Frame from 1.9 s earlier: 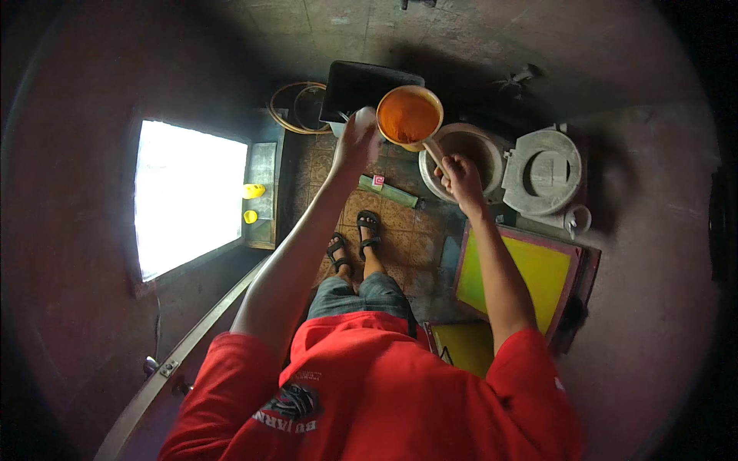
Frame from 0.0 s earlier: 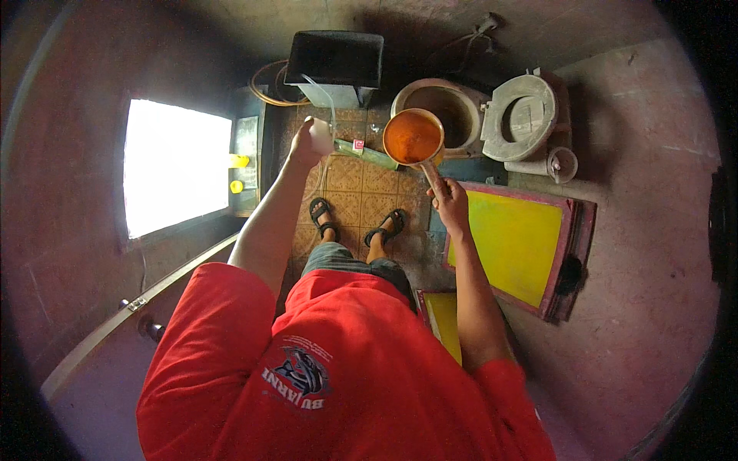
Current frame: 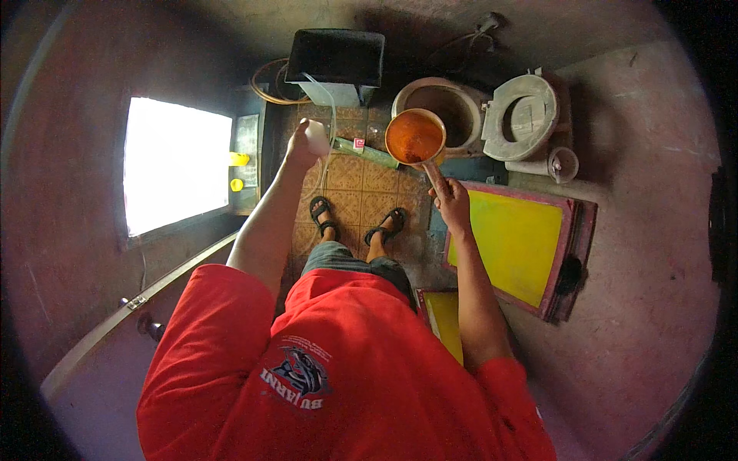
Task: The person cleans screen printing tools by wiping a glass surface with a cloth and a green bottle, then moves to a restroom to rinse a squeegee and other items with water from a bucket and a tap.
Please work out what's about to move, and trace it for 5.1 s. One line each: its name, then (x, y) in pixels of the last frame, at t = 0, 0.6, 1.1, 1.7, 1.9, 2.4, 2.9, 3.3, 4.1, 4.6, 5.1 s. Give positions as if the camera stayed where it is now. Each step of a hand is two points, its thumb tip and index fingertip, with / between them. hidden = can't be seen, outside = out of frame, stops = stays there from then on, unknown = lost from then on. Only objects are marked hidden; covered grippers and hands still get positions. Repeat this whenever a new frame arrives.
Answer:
orange water dipper: (415, 138) (422, 177) (422, 193) (423, 188) (422, 184) (418, 173) (406, 162) (361, 154) (346, 164) (360, 179) (416, 190)
white sponge block: (317, 137) (234, 205) (221, 221) (222, 256) (223, 264) (230, 274) (232, 247) (357, 152) (339, 158) (327, 162) (231, 197)
left hand: (303, 119)/(315, 123) (222, 193)/(234, 192) (208, 209)/(220, 206) (208, 249)/(218, 244) (209, 258)/(218, 252) (215, 267)/(224, 261) (218, 237)/(229, 232) (354, 163)/(353, 155) (363, 183)/(365, 177) (347, 141)/(348, 133) (211, 182)/(228, 179)
right hand: (439, 179)/(433, 188) (435, 203)/(432, 212) (430, 214)/(428, 220) (426, 202)/(428, 211) (425, 199)/(428, 206) (423, 190)/(426, 195) (416, 184)/(417, 191) (385, 205)/(382, 211) (370, 224)/(365, 228) (384, 223)/(380, 228) (418, 200)/(421, 213)

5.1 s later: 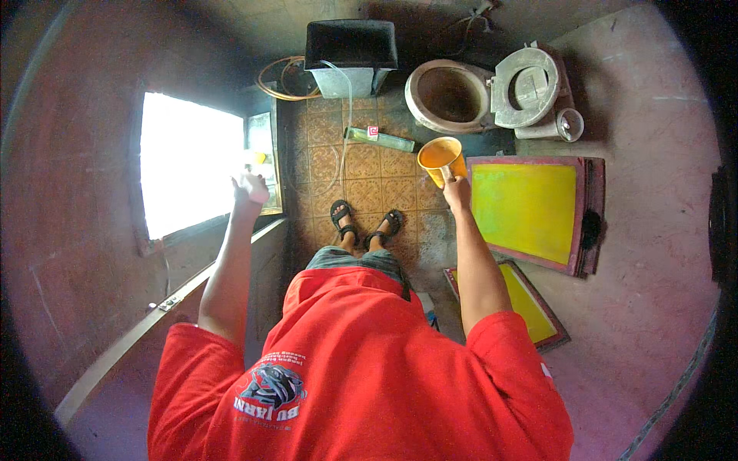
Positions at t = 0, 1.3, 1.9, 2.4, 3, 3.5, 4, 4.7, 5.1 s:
orange water dipper: (442, 158) (443, 118) (364, 35) (347, 36) (335, 43) stops
white sponge block: (255, 189) (238, 249) (233, 230) (254, 242) (271, 256) (267, 272) (258, 155) (322, 27) outside
left hand: (232, 177)/(250, 171) (218, 238)/(233, 232) (210, 227)/(223, 215) (230, 243)/(243, 228) (246, 258)/(258, 246) (241, 275)/(253, 261) (239, 151)/(250, 141) outside outside
right hand: (443, 169)/(447, 182) (456, 138)/(452, 146) (386, 49)/(384, 59) (356, 37)/(366, 34) outside outside outside outside outside

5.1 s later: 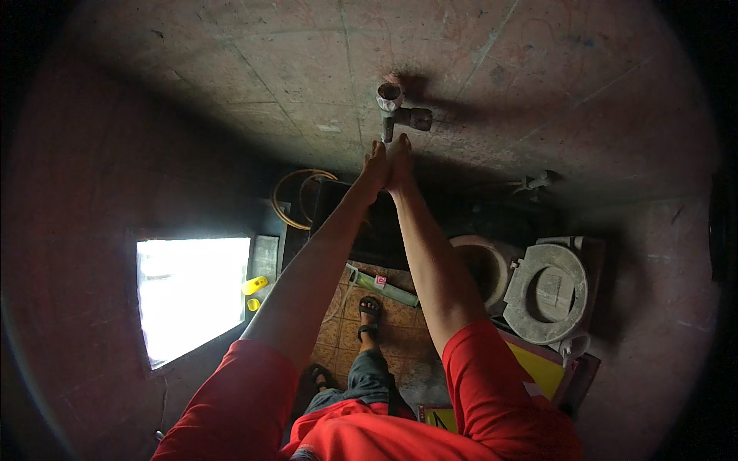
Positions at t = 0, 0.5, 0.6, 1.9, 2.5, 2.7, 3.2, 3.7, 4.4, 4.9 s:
white sponge block: (390, 152) (369, 159) (377, 159) (383, 149) (390, 154) (390, 147) (393, 147) (395, 155) (380, 228) (328, 339)
left hand: (390, 151)/(378, 143) (288, 266)/(289, 257) (253, 316)/(254, 310) (264, 437)/(270, 435) (269, 448)/(277, 446) (272, 451)/(280, 449) (281, 453)/(288, 451) (283, 457)/(292, 454) (270, 360)/(269, 346) (320, 325)/(334, 322)
right hand: (405, 136)/(393, 134) (390, 142)/(369, 141) (389, 144)/(377, 140) (408, 130)/(391, 130) (409, 124)/(400, 123) (405, 125)/(391, 126) (409, 123)/(397, 128) (402, 130)/(397, 133) (402, 216)/(374, 204) (322, 357)/(322, 339)

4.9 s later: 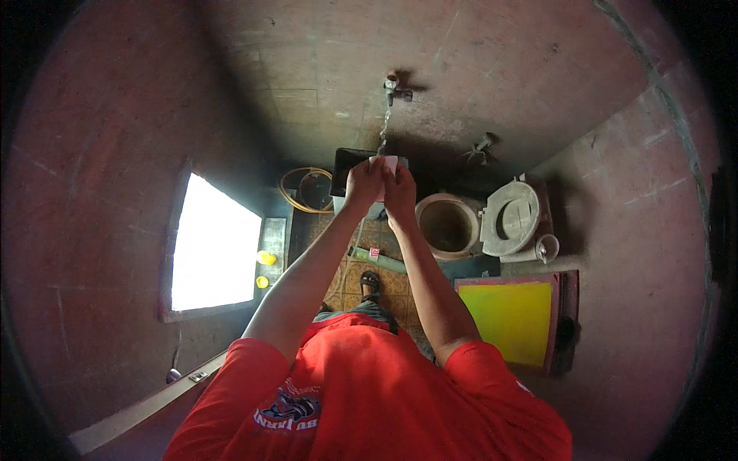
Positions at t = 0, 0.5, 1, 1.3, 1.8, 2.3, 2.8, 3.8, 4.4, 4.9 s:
orange water dipper: (356, 182) (356, 182) (356, 182) (356, 182) (356, 182) (356, 182) (356, 182) (349, 189) (376, 158) (383, 132)
white sponge block: (384, 167) (393, 175) (387, 152) (378, 132) (383, 128) (379, 126) (374, 134) (307, 164) (363, 150) (378, 139)
left hand: (379, 158)/(382, 169) (397, 165)/(403, 163) (393, 147)/(397, 145) (377, 141)/(383, 125) (380, 118)/(389, 123) (381, 116)/(386, 121) (373, 123)/(379, 129) (309, 160)/(309, 165) (364, 156)/(362, 146) (376, 139)/(374, 127)
right hand: (386, 167)/(382, 163) (402, 178)/(417, 150) (391, 170)/(413, 133) (425, 250)/(440, 240) (408, 309)/(416, 313) (414, 245)/(424, 245) (397, 250)/(404, 249) (365, 195)/(366, 193) (387, 174)/(391, 177) (385, 149)/(391, 153)

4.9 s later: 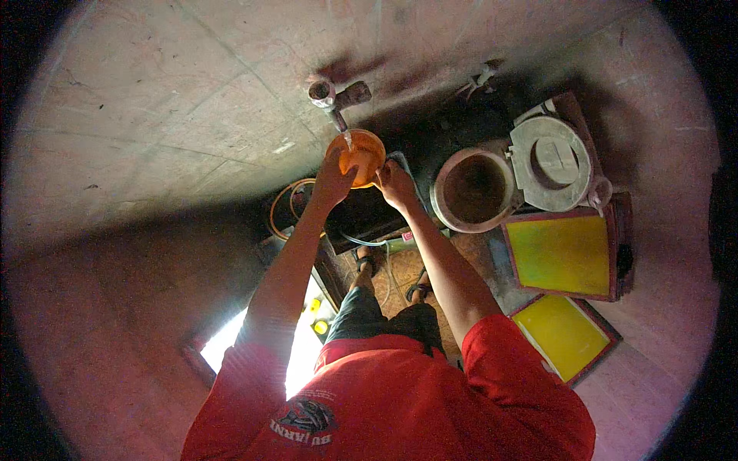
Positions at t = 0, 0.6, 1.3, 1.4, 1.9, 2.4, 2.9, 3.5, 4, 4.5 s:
orange water dipper: (357, 158) (346, 149) (353, 135) (351, 135) (339, 140) (367, 161) (476, 232) (604, 210) (574, 301) (522, 381)
white sponge block: (355, 165) (354, 155) (347, 142) (347, 142) (346, 145) (371, 166) (459, 226) (581, 198) (553, 288) (508, 371)
left hand: (352, 169)/(339, 150) (294, 310)/(294, 303) (270, 310)/(266, 304) (268, 313)/(265, 308) (270, 321)/(268, 316) (269, 312)/(268, 304) (295, 225)/(299, 220) (288, 306)/(289, 303) (378, 316)/(374, 310) (394, 296)/(388, 292)
right hand: (372, 173)/(382, 170) (362, 161)/(367, 159) (356, 149)/(359, 141) (357, 147)/(357, 141) (351, 156)/(357, 154) (385, 181)/(386, 178) (473, 261)/(476, 258) (595, 241)/(594, 235) (561, 315)/(558, 315) (508, 388)/(502, 386)

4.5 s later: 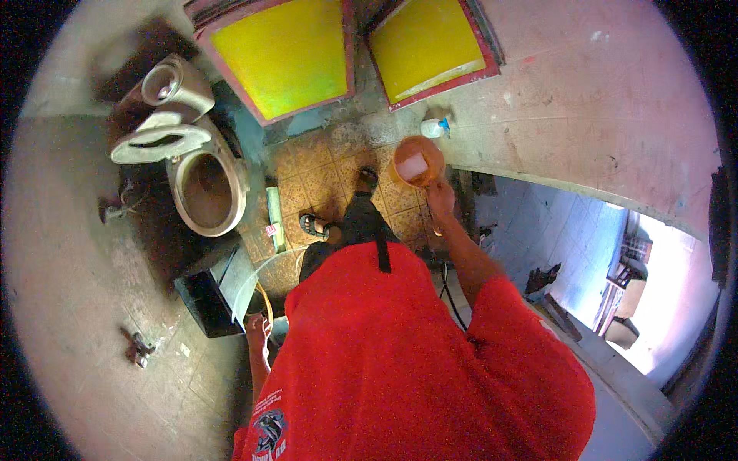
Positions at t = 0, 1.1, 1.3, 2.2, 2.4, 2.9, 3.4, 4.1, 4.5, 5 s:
orange water dipper: (417, 164) (437, 162) (437, 158) (436, 159) (436, 159) (436, 159) hidden hidden hidden hidden
white sponge block: (413, 166) (432, 167) (433, 163) (437, 155) (437, 155) hidden hidden hidden hidden hidden
black cloth: outside outside outside outside outside outside outside (251, 229) (355, 307) (389, 339)
left hand: (259, 317)/(261, 315) (366, 196)/(349, 183) (368, 194)/(352, 180) (304, 252)/(304, 252) (294, 297)/(299, 295) (379, 308)/(381, 308) (405, 284)/(407, 285) (259, 227)/(249, 231) (358, 323)/(350, 311) (397, 338)/(384, 331)
right hand: (430, 179)/(432, 181) (444, 182)/(443, 183) (441, 184)/(441, 185) (455, 174)/(457, 172) (424, 105)/(424, 96) outside outside (274, 204)/(241, 204) (331, 301)/(330, 300) (379, 332)/(371, 331)

